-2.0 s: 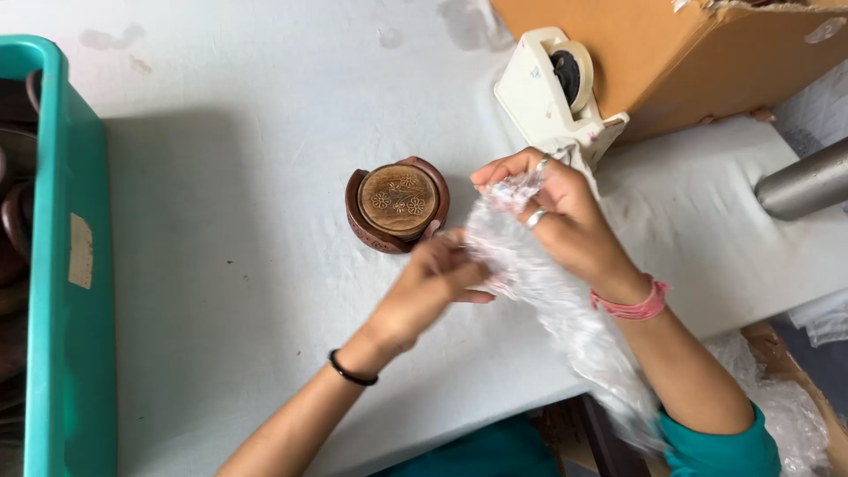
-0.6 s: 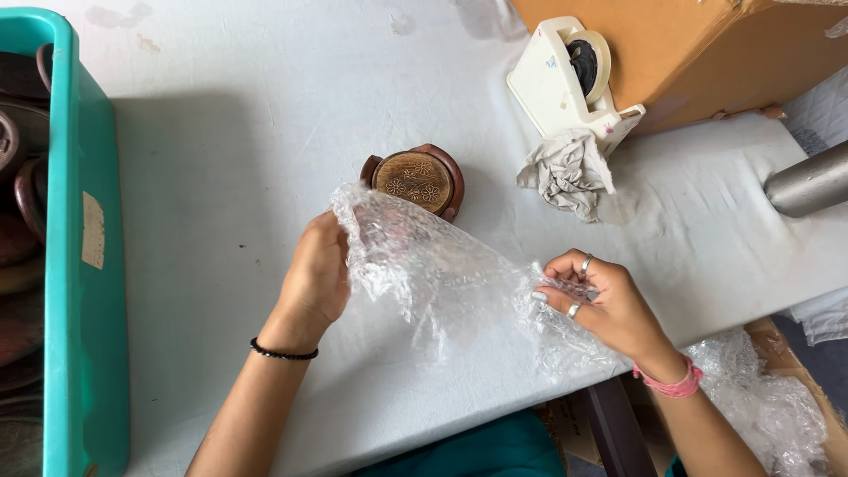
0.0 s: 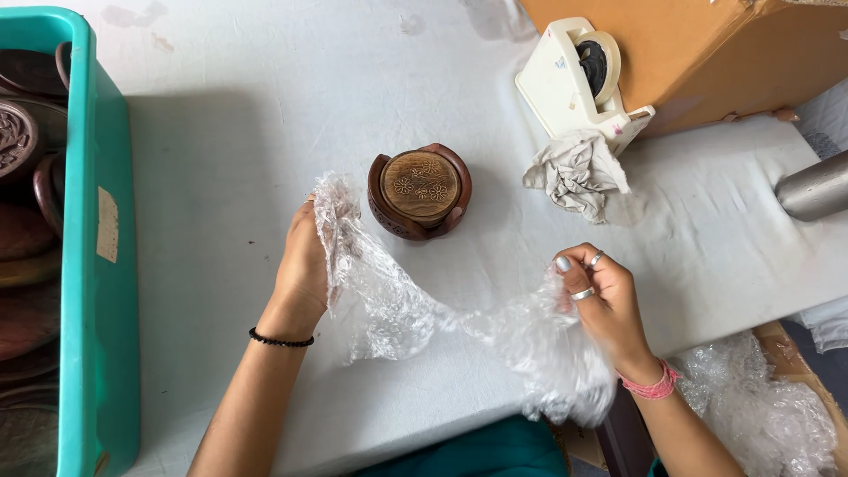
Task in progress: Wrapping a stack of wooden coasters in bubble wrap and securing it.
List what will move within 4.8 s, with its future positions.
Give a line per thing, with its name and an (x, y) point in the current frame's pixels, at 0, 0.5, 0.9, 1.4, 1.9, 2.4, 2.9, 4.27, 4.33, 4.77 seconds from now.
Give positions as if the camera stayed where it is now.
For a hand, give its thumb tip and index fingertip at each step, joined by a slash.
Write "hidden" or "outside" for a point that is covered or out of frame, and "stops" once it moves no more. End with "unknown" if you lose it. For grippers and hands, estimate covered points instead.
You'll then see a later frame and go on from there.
torn bubble wrap piece: (457, 318) (514, 364) (674, 349) hidden hidden hidden hidden hidden hidden hidden
bubble wrap sheet: hidden hidden hidden hidden (742, 393) (788, 403) (796, 375) (572, 319) (562, 336) (512, 315)
left hand: (328, 197)/(347, 191) (460, 283)/(446, 267) (491, 341)/(502, 309) (477, 313)/(475, 282) (479, 314)/(476, 282) (484, 312)/(484, 280) (484, 314)/(483, 281) (526, 231)/(527, 205) (513, 237)/(514, 213) (458, 247)/(451, 216)
right hand: (562, 265)/(551, 272) (573, 279)/(571, 277) (699, 331)/(703, 292) outside/(745, 468) (744, 369)/(767, 379) (847, 380)/(843, 375) outside (703, 402)/(719, 367) (703, 397)/(721, 366) (697, 354)/(710, 344)

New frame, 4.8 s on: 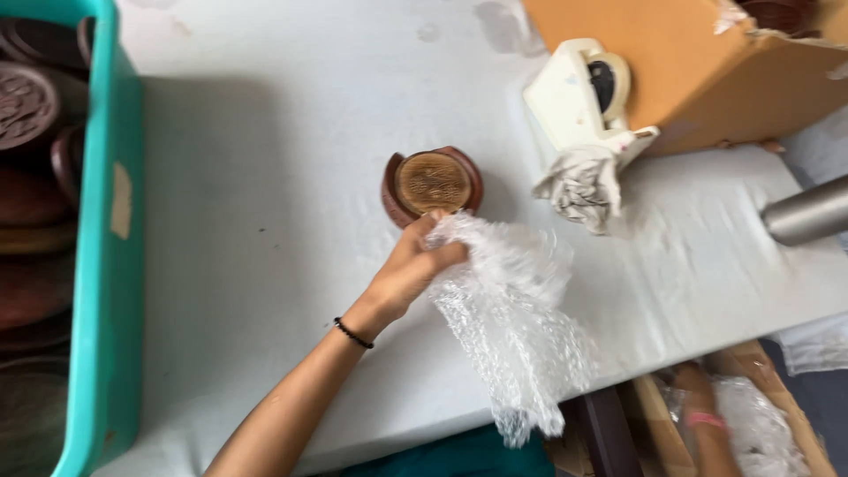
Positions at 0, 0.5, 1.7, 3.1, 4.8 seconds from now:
bubble wrap sheet: (510, 318) (487, 323) (413, 271) (400, 287) (402, 290)
crumpled grey-white rag: (580, 188) (580, 188) (537, 179) (548, 170) (548, 170)
left hand: (460, 249)/(452, 220) (448, 242)/(434, 216) (360, 229)/(357, 196) (284, 324)/(251, 311) unknown
right hand: (678, 366)/(690, 357) (626, 324)/(651, 262) (537, 188)/(552, 171) (403, 312)/(398, 269) (411, 307)/(404, 266)

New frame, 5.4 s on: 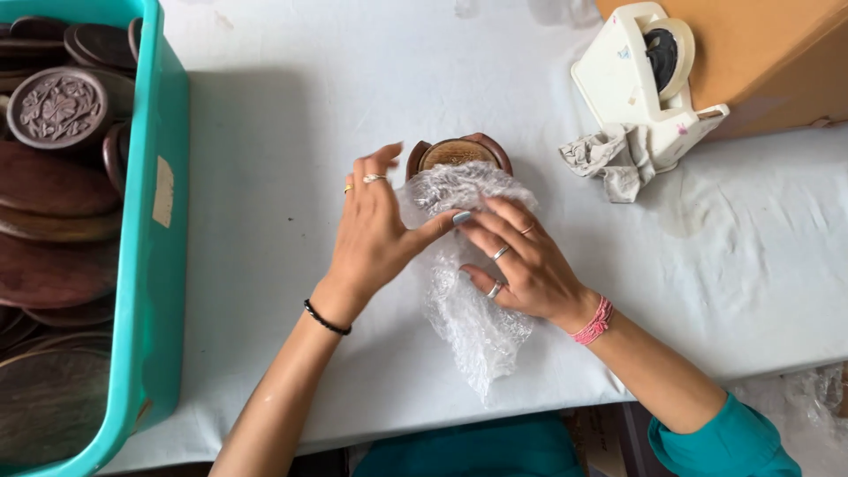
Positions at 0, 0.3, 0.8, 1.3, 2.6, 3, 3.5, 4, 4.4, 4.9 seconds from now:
bubble wrap sheet: (470, 272) (462, 260) (442, 247) (461, 261) (417, 260) (462, 243) (451, 261) (457, 274) (450, 268) (464, 296)
left hand: (460, 224)/(407, 156) (424, 214)/(413, 196) (402, 194)/(404, 159) (344, 176)/(371, 168) (324, 160)/(340, 167) (341, 160)/(359, 164) (357, 157)/(368, 170) (331, 148)/(351, 160) (317, 145)/(341, 173) (318, 169)/(321, 138)
right hand: (462, 271)/(463, 227) (473, 255)/(475, 221) (513, 184)/(496, 170) (543, 171)/(531, 171) (534, 182)/(531, 179) (557, 159)/(552, 161) (550, 166)/(542, 163) (559, 173)/(542, 168) (559, 150)/(551, 169) (536, 168)/(530, 183)

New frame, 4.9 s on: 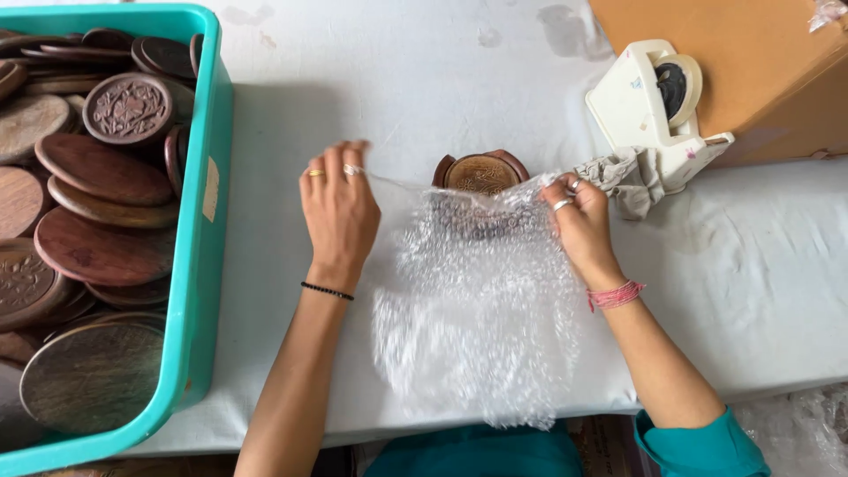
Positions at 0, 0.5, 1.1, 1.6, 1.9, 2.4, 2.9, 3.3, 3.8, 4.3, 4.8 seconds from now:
bubble wrap sheet: (480, 298) (490, 344) (483, 316) (466, 266) (471, 253) (455, 253) (462, 253) (456, 256) (457, 313) (448, 309) (478, 336)
left hand: (350, 177)/(355, 150) (488, 258)/(479, 228) (397, 183)/(409, 172) (360, 185)/(378, 173) (371, 195)/(386, 180) (365, 158)/(378, 191) (342, 166)/(352, 189) (333, 183)/(321, 175) (388, 193)/(392, 185) (372, 200)/(353, 198) (431, 203)/(443, 205)
right hand: (548, 183)/(542, 196) (516, 214)/(509, 220) (517, 274)/(514, 258) (562, 192)/(554, 191) (549, 187)/(547, 187) (550, 201)/(548, 198) (563, 184)/(555, 184) (552, 187)/(547, 182) (524, 207)/(522, 209) (523, 217)/(529, 210) (489, 259)/(494, 256)

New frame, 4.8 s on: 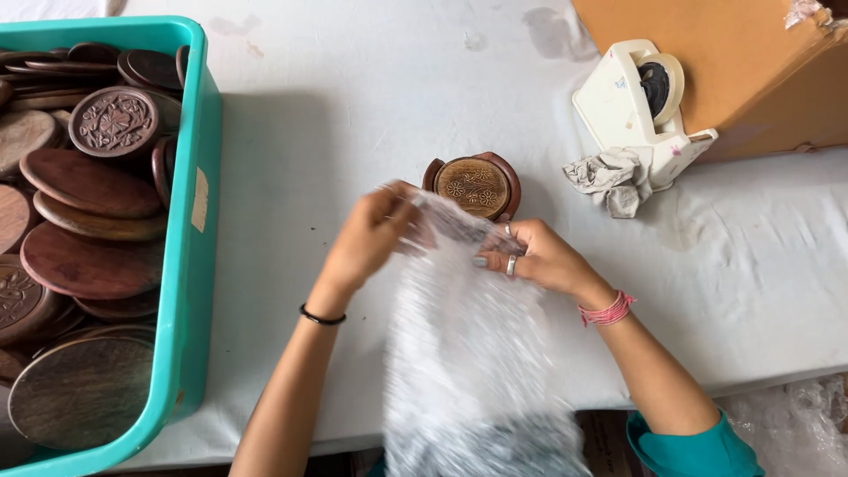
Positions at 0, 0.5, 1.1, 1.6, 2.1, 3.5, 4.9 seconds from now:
bubble wrap sheet: (470, 338) (446, 324) (437, 313) (441, 301) (440, 327) (461, 343) (470, 354)
left hand: (420, 208)/(432, 209) (378, 181)/(388, 198) (363, 165)/(362, 188) (353, 165)/(356, 186) (349, 190)/(334, 174) (435, 210)/(440, 218) (470, 240)/(460, 243)
right hand: (480, 261)/(485, 258) (517, 216)/(504, 209) (516, 209)/(510, 195) (522, 199)/(529, 183) (501, 211)/(508, 193) (519, 200)/(517, 198) (503, 226)/(503, 223)

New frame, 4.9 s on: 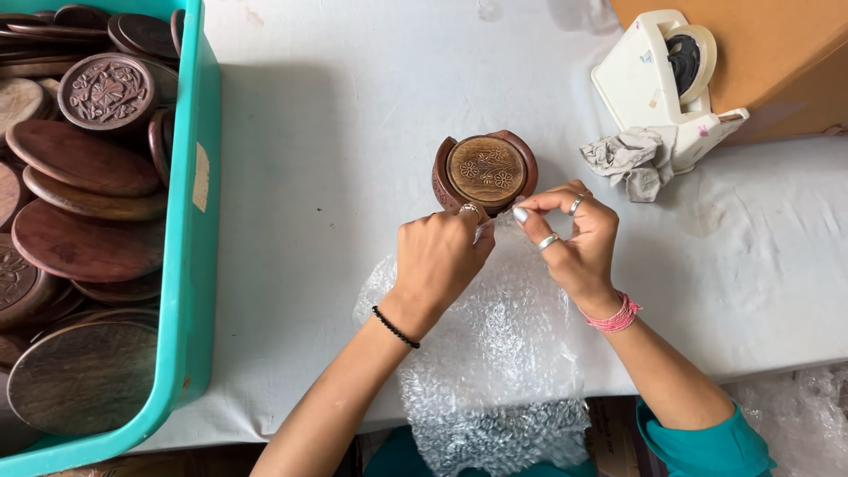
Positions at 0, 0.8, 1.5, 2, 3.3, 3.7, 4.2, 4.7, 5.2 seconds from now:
bubble wrap sheet: (484, 344) (461, 336) (456, 349) (504, 320) (482, 319) (528, 336) (491, 316) (442, 295) (465, 257)
wooden coaster stack in holder: (485, 174) (485, 174) (485, 174) (485, 174) (485, 174) (485, 174) (485, 174) (483, 180) (524, 144)
left hand: (486, 225)/(474, 228) (443, 207)/(433, 210) (465, 223)/(462, 216) (409, 231)/(400, 218) (395, 199)/(387, 182) (513, 255)/(487, 192) (463, 229)/(420, 163) (409, 223)/(353, 168) (450, 185)/(414, 135)
right hand: (522, 211)/(523, 208) (766, 376)/(767, 365) (536, 261)/(529, 210) (532, 182)/(529, 175) (508, 181)/(513, 168) (513, 178)/(513, 165) (519, 192)/(526, 135) (487, 230)/(497, 141) (531, 173)/(551, 118)

